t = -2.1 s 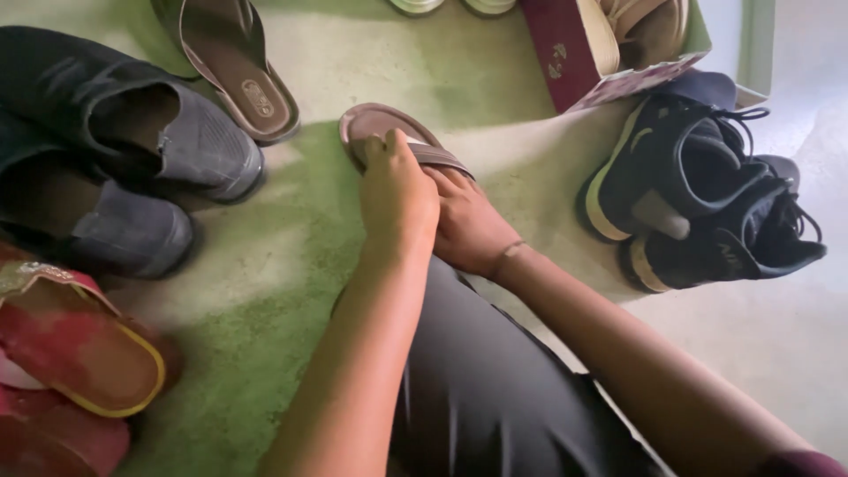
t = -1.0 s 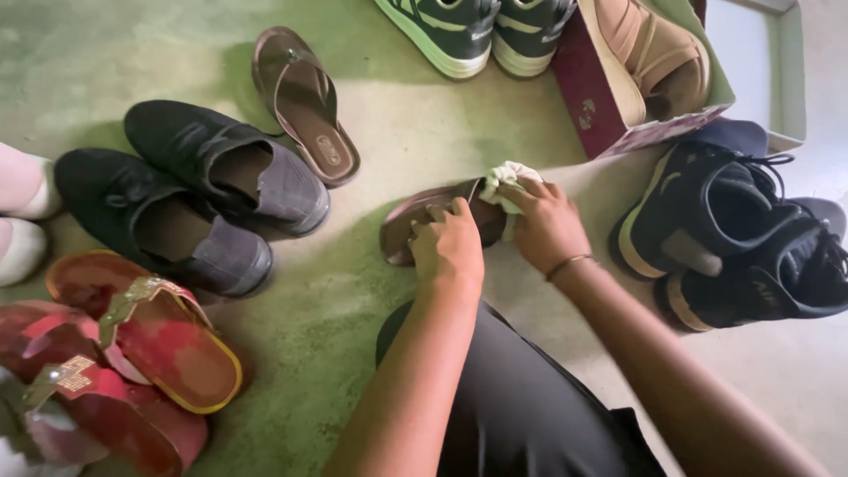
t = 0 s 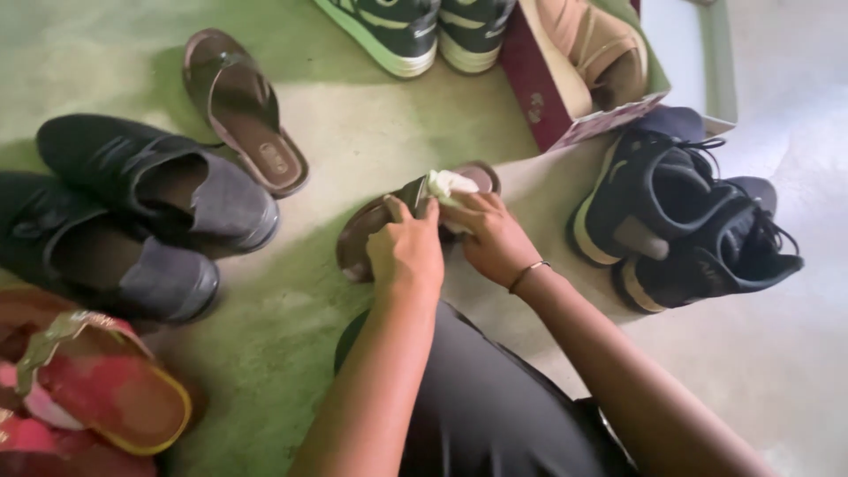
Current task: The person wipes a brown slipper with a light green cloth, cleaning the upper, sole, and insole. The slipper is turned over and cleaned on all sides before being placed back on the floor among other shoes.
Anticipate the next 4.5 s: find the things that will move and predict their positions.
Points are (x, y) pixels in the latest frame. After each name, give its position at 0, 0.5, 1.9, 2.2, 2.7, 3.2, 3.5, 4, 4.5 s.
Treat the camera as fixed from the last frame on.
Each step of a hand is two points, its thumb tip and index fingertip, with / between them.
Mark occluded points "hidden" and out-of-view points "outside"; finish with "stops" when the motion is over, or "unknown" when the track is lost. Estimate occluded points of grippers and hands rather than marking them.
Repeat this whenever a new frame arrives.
brown thong slipper: (415, 212) (417, 219) (442, 220) (453, 207) (437, 201) (446, 210) (442, 209) (428, 204) (466, 214)
light green cloth: (449, 189) (450, 218) (486, 188) (462, 229) (463, 228) (461, 269) (458, 268) (508, 241) (474, 157)
left hand: (418, 228)/(432, 194) (417, 232)/(431, 186) (417, 230)/(418, 213) (427, 237)/(424, 219) (436, 238)/(432, 210) (439, 233)/(440, 237) (438, 235)/(437, 238) (442, 250)/(434, 213) (445, 178)/(485, 192)
right hand: (477, 234)/(444, 204) (478, 248)/(440, 231) (504, 223)/(512, 169) (463, 297)/(442, 252) (480, 285)/(467, 238) (484, 300)/(451, 281) (477, 303)/(444, 288) (531, 274)/(508, 237) (501, 209)/(488, 140)

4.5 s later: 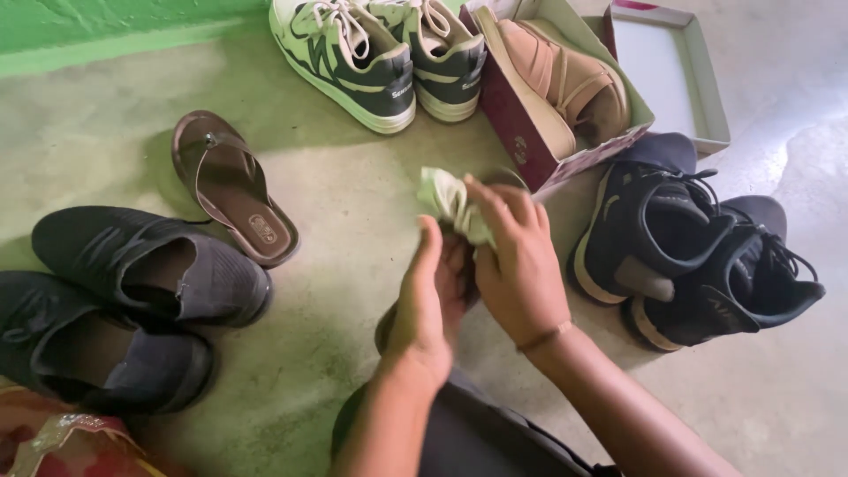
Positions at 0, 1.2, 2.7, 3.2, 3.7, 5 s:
brown thong slipper: (454, 258) (410, 225) (434, 204) (410, 241) (419, 234) (423, 237)
light green cloth: (453, 204) (410, 269) (422, 257) (459, 283) (452, 276) (436, 284)
left hand: (428, 227)/(473, 232) (310, 254)/(401, 197) (313, 256)/(416, 203) (334, 248)/(427, 218) (384, 233)/(442, 206) (364, 238)/(457, 222)
right hand: (488, 252)/(464, 187) (447, 312)/(414, 269) (442, 295)/(425, 246) (476, 310)/(473, 274) (472, 306)/(469, 271) (457, 309)/(448, 282)

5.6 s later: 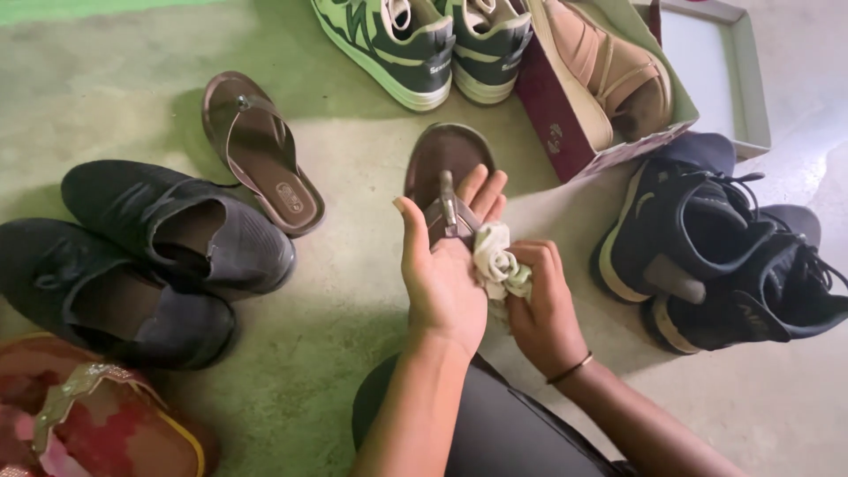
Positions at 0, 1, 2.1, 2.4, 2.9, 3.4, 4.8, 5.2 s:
brown thong slipper: (447, 216) (460, 217) (432, 277) (454, 256) (459, 278) (431, 216) (436, 252) (425, 256)
light green cloth: (498, 262) (510, 278) (479, 263) (572, 285) (537, 258) (545, 190) (449, 246) (435, 249)
left hand: (400, 200)/(490, 169) (433, 199)/(501, 173) (532, 274)/(529, 250) (562, 268)/(518, 224) (475, 203)/(503, 234) (491, 188)/(489, 170) (477, 237)/(464, 231) (504, 219)/(524, 196)
right hand: (520, 285)/(513, 251) (522, 283)/(521, 250) (486, 271)/(481, 240) (603, 251)/(580, 245) (569, 251)/(559, 235) (559, 228)/(563, 178) (489, 286)/(450, 265) (466, 285)/(419, 227)

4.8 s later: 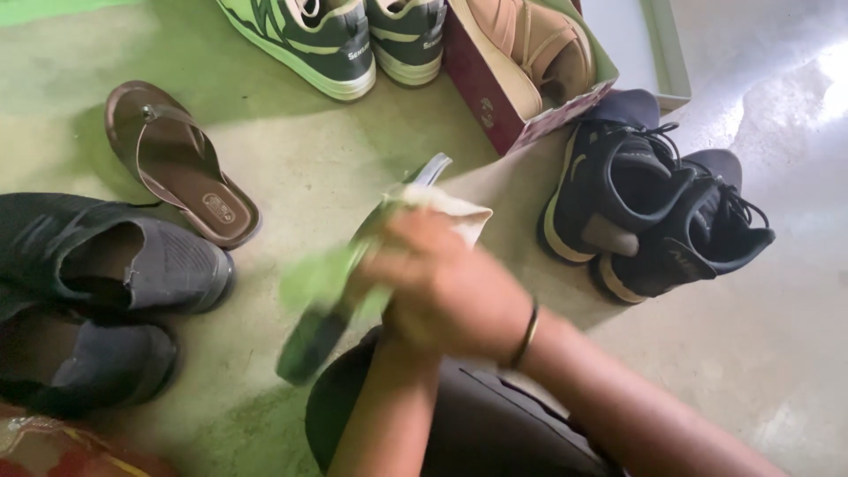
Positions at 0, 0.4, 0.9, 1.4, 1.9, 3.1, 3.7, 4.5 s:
brown thong slipper: (364, 258) (347, 267) (310, 295) (325, 297) (342, 288) (333, 278) (329, 283) (347, 268)
light green cloth: (358, 258) (337, 266) (326, 255) (315, 283) (360, 241) (361, 224) (343, 248) (314, 271)
left hand: (405, 237)/(392, 232) (424, 218)/(441, 191) (364, 224)/(377, 193) (442, 243)/(428, 205) (417, 249)/(424, 218) (362, 245)/(382, 206) (397, 242)/(416, 210) (420, 233)/(400, 212)
right hand: (407, 294)/(360, 279) (378, 297)/(312, 247) (384, 296)/(329, 276) (328, 355)/(277, 300) (380, 295)/(351, 240) (419, 246)/(363, 222) (395, 267)/(337, 235) (313, 348)/(257, 333)

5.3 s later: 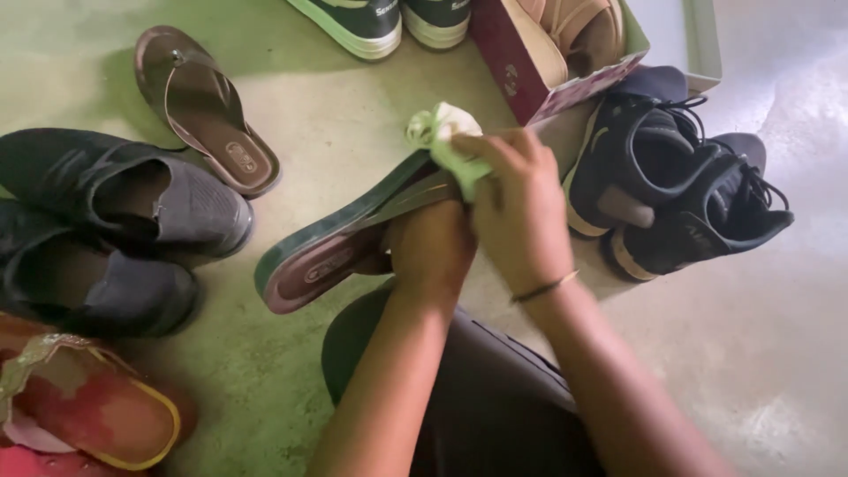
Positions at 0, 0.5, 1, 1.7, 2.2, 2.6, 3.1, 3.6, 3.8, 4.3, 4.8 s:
brown thong slipper: (371, 223) (371, 223) (370, 224) (358, 232) (368, 224) (384, 209) (365, 227) (373, 223) (353, 234) (356, 237) (374, 221)
light green cloth: (448, 143) (428, 154) (423, 156) (362, 166) (312, 208) (304, 226) (303, 227) (304, 224) (383, 189) (343, 203) (318, 216)
left hand: (457, 183)/(446, 173) (468, 196)/(451, 172) (467, 191)/(453, 175) (381, 233)/(368, 214) (381, 252)/(373, 239) (374, 279)/(367, 268) (379, 266)/(371, 255) (385, 233)/(375, 217) (386, 228)/(377, 213) (404, 208)/(390, 186) (429, 212)/(416, 193)
right hand: (498, 178)/(464, 140) (474, 182)/(431, 147) (468, 187)/(427, 151) (378, 238)/(323, 197) (369, 238)/(319, 181) (360, 253)/(305, 203) (352, 254)/(305, 213) (344, 269)/(284, 231) (420, 199)/(392, 164) (381, 230)/(345, 201) (385, 230)/(359, 208)

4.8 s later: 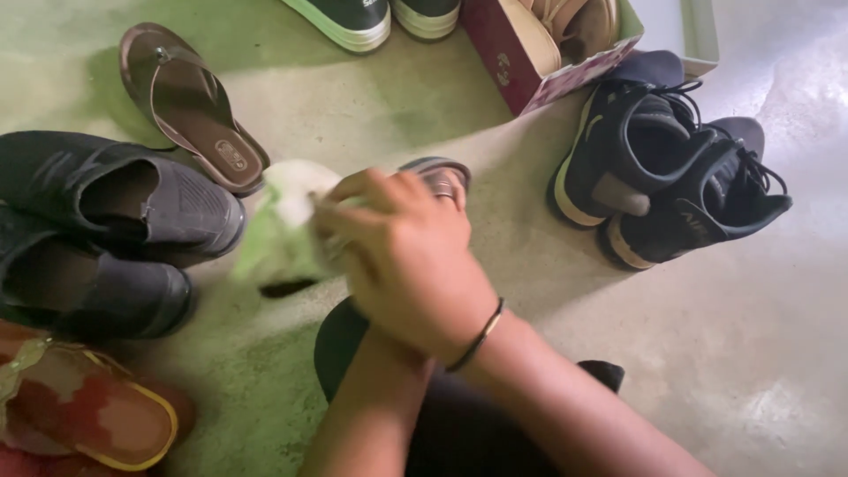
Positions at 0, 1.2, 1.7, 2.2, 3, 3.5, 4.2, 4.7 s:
brown thong slipper: (358, 225) (339, 238) (352, 239) (340, 259) (372, 236) (361, 244) (351, 253) (342, 257)
light green cloth: (292, 225) (358, 163) (388, 171) (356, 213) (372, 211) (353, 209) (334, 205) (342, 212)
left hand: (414, 216)/(400, 196) (338, 211)/(325, 175) (471, 188)/(463, 165) (437, 193)/(457, 163) (485, 211)/(474, 174) (468, 215)/(464, 169) (461, 218)/(453, 175) (424, 199)/(422, 166)
right hand: (362, 238)/(334, 216) (383, 231)/(345, 197) (430, 216)/(397, 160) (389, 243)/(364, 200) (357, 213)/(379, 193) (360, 209)/(383, 188) (358, 225)/(371, 196) (365, 217)/(381, 192)

